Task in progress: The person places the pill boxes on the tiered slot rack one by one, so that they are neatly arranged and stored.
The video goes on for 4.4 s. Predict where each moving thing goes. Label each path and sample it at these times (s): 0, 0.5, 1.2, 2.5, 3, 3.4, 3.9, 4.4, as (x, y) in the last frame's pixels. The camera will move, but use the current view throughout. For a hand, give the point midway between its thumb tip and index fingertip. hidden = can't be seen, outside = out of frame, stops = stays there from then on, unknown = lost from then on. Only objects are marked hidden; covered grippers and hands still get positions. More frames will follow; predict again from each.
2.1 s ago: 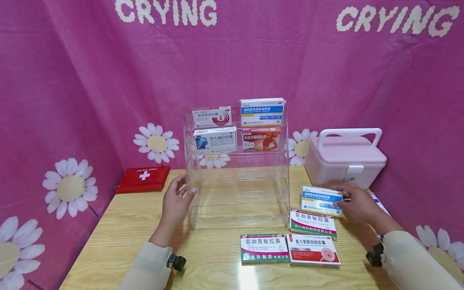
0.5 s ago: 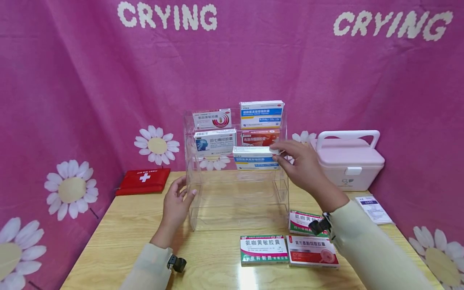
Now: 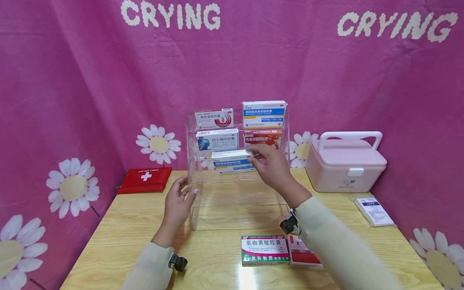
blue and white pill box: (233, 162) (220, 165) (214, 166) stops
green, white and pink pill box: (320, 223) (320, 223) (320, 223) (314, 225) (314, 222) (313, 217) (315, 215) (318, 210)
right hand: (249, 154) (237, 155) (234, 160) (328, 222) (326, 223) (325, 216) (327, 211) (333, 205)

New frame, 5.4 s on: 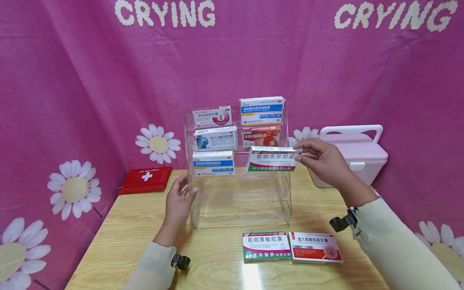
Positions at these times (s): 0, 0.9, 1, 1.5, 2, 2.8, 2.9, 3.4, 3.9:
green, white and pink pill box: (274, 159) (262, 151) (261, 152) (259, 159) (255, 163) stops
right hand: (295, 153) (280, 145) (280, 145) (276, 150) (273, 156) (303, 196) (309, 206) (315, 234) (322, 241)

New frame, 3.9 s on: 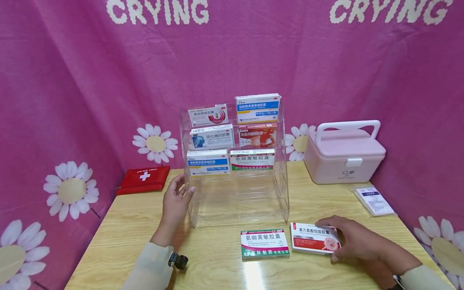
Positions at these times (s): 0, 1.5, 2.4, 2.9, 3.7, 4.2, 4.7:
red and white pill box: (316, 238) (278, 205) (229, 183) (218, 186) (212, 189) stops
right hand: (320, 238) (297, 191) (246, 176) (235, 179) (230, 181) (242, 182) (276, 222)

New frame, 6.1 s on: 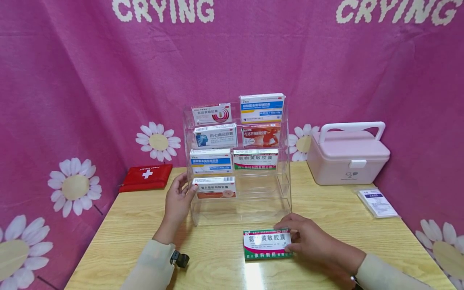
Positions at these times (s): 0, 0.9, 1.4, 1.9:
green, white and pink pill box: (268, 244) (266, 179) (263, 169) (261, 178)
right hand: (279, 233) (287, 177) (282, 166) (276, 169)

